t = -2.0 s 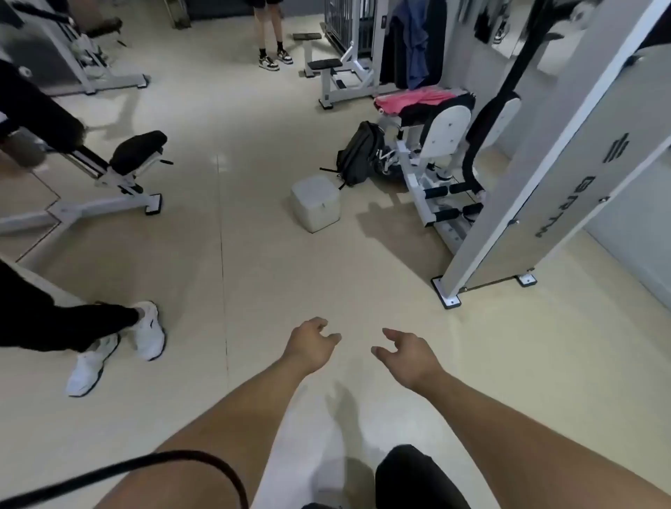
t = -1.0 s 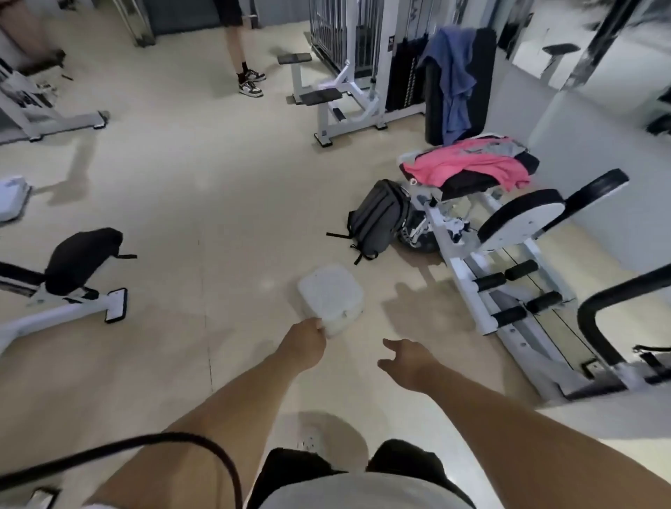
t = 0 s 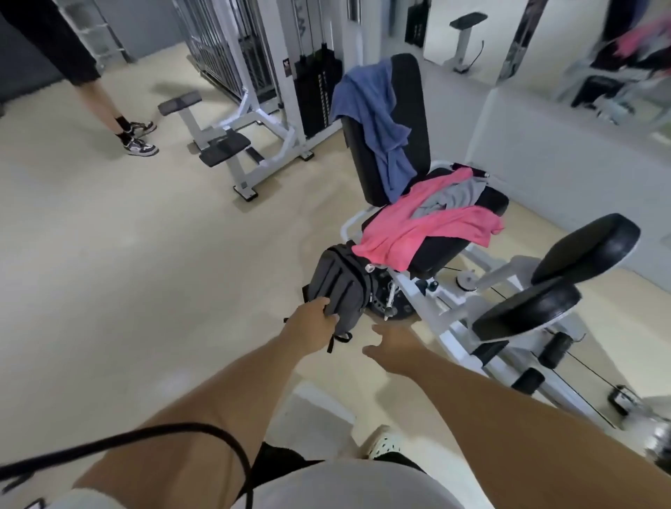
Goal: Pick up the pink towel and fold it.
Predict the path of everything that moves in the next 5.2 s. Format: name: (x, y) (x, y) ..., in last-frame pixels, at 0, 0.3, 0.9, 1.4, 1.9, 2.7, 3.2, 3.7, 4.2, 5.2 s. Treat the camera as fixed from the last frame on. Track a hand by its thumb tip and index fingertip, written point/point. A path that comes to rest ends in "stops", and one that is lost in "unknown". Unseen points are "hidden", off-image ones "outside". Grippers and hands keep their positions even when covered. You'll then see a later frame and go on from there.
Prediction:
pink towel: (425, 229) (425, 229) (425, 229) (417, 242) (379, 250) (313, 276) (325, 289) (329, 280) (323, 280) (319, 274)
left hand: (333, 315)/(327, 304) (355, 273)/(348, 265) (377, 222)/(376, 224) (410, 230)/(405, 223) (382, 225)/(374, 232) (313, 251)/(310, 245) (326, 269)/(326, 266) (295, 254)/(303, 250) (320, 265)/(325, 266) (323, 273)/(320, 249)
right hand: (365, 347)/(375, 324) (368, 307)/(380, 294) (390, 235)/(400, 229) (415, 222)/(420, 227) (390, 231)/(388, 233) (323, 266)/(323, 270) (329, 265)/(329, 263) (340, 268)/(338, 272) (335, 267)/(332, 270) (322, 272)/(329, 257)

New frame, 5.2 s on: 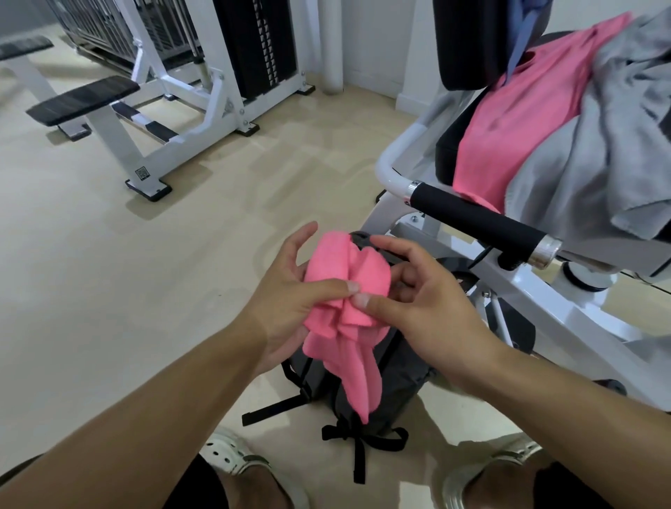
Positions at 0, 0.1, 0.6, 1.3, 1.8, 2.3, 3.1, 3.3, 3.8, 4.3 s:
pink towel: (346, 310) (352, 315) (346, 314) (367, 353) (371, 352) (373, 351) (381, 355) (379, 359) (377, 365) (339, 339)
left hand: (363, 301)/(329, 228) (356, 308)/(350, 232) (344, 251)/(355, 247) (358, 296)/(366, 271) (343, 272)/(356, 286) (351, 273)/(365, 275) (357, 278)/(377, 296) (367, 293)/(377, 294) (364, 287)/(377, 307) (325, 238)/(322, 272)
right hand: (357, 298)/(370, 242) (360, 299)/(363, 250) (384, 308)/(357, 272) (373, 284)/(369, 293) (365, 295)/(367, 306) (363, 284)/(363, 291) (362, 293)/(378, 293) (361, 293)/(379, 294) (358, 304)/(375, 301) (357, 326)/(367, 309)

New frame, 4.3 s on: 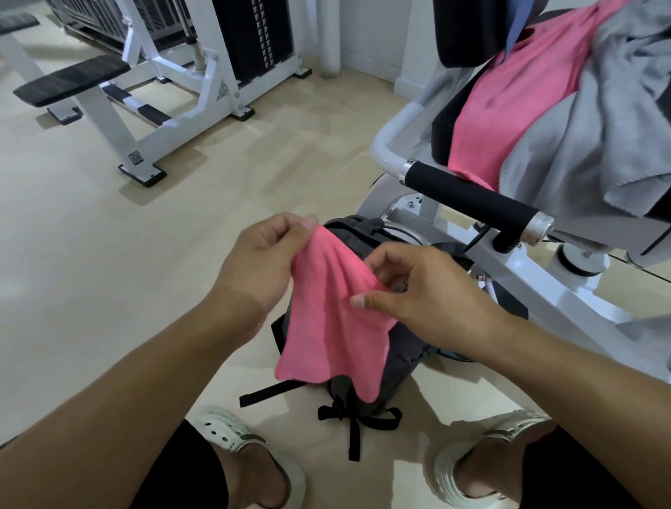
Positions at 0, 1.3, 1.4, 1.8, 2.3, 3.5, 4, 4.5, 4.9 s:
pink towel: (333, 315) (294, 288) (299, 280) (345, 296) (340, 309) (276, 284) (293, 292) (328, 301) (329, 288)
left hand: (319, 214)/(316, 250) (230, 181)/(240, 203) (231, 185)/(240, 206) (339, 250)/(338, 262) (325, 254)/(328, 259) (202, 191)/(198, 196) (224, 200)/(228, 208) (234, 216)/(242, 227) (281, 225)/(286, 237)
right hand: (351, 302)/(361, 286) (365, 312)/(365, 302) (379, 279)/(373, 273) (373, 259)/(382, 260) (345, 284)/(337, 256) (368, 317)/(390, 309) (389, 314)/(406, 301) (397, 265)/(405, 274) (374, 265)/(369, 245)

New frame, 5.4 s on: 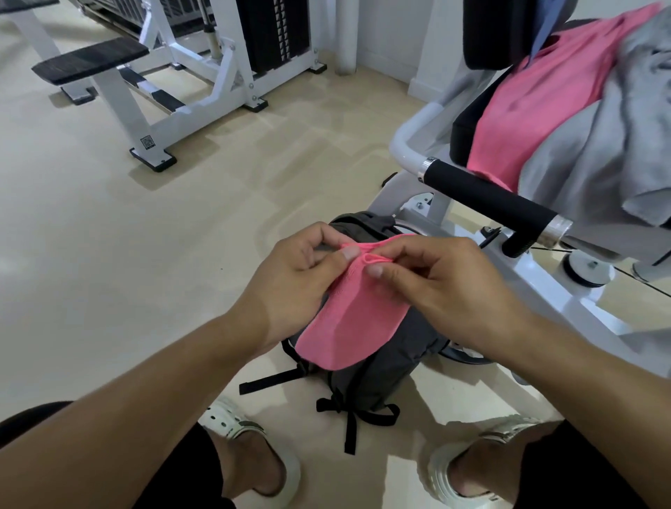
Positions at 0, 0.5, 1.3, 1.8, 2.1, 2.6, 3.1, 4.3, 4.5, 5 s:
pink towel: (354, 310) (371, 317) (368, 325) (338, 278) (350, 284) (341, 321) (363, 326) (387, 304) (391, 293) (397, 328)
left hand: (352, 247)/(357, 257) (353, 256)/(372, 262) (368, 269)/(374, 270) (324, 217)/(327, 227) (318, 234)/(323, 235) (356, 266)/(363, 266) (374, 313)/(357, 278) (314, 321)/(310, 315) (319, 302)/(324, 307) (339, 373)/(350, 314)
right hand: (370, 267)/(361, 265) (369, 274)/(387, 271) (369, 285)/(385, 275) (381, 275)/(415, 274) (389, 264)/(406, 237) (357, 286)/(371, 265) (369, 287)/(383, 281) (448, 237)/(447, 244) (449, 230)/(447, 237) (390, 266)/(385, 271)

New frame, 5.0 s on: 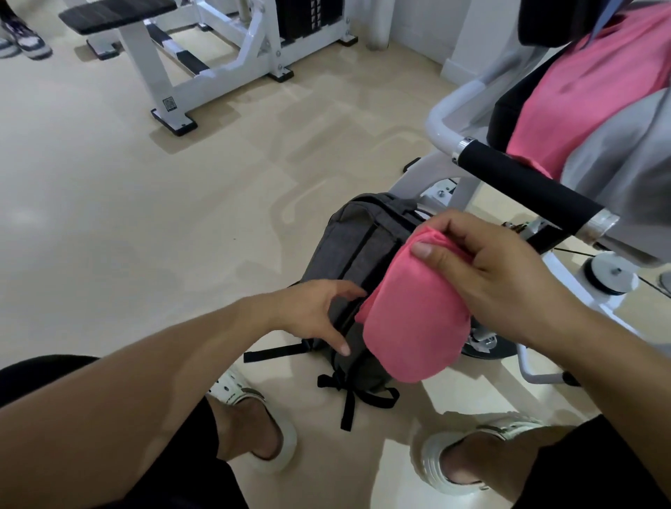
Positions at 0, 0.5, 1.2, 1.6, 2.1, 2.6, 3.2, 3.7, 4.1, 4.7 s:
pink towel: (416, 310) (412, 300) (379, 284) (380, 303) (389, 309) (374, 285) (366, 263) (376, 280) (385, 295) (390, 300)
left hand: (346, 350)/(362, 294) (342, 333)/(339, 321) (373, 254)/(390, 257) (371, 253)/(387, 280) (361, 251)/(387, 277) (329, 217)/(336, 225) (270, 214)/(283, 222) (304, 216)/(308, 234) (375, 246)/(390, 248) (389, 234)/(387, 258)
right hand: (416, 245)/(409, 251) (470, 230)/(465, 235) (393, 260)/(400, 246) (376, 290)/(395, 280) (384, 273)/(399, 272) (426, 247)/(419, 235) (457, 240)/(450, 257) (450, 233)/(452, 245) (385, 260)/(397, 264) (399, 257)/(404, 261)

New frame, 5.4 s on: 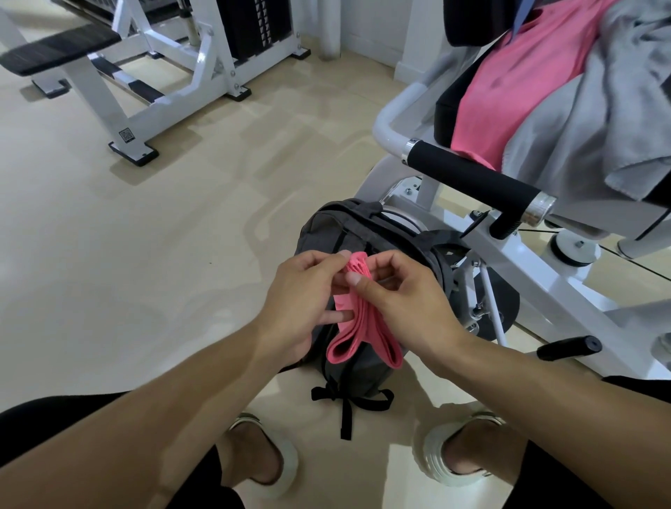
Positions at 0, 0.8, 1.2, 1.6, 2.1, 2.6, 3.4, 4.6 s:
pink towel: (360, 315) (355, 318) (360, 300) (337, 304) (355, 308) (356, 272) (347, 299) (367, 277)
left hand: (349, 251)/(353, 266) (351, 261)/(358, 278) (359, 318)/(355, 273) (333, 299)/(318, 282) (350, 297)/(341, 267) (323, 231)/(344, 244) (342, 251)/(355, 267) (366, 313)/(362, 239)
right hand: (350, 273)/(355, 272) (338, 291)/(354, 274) (355, 290)/(346, 276) (381, 314)/(368, 295) (363, 299)/(373, 283) (379, 273)/(363, 256) (337, 306)/(340, 283) (393, 297)/(382, 241)

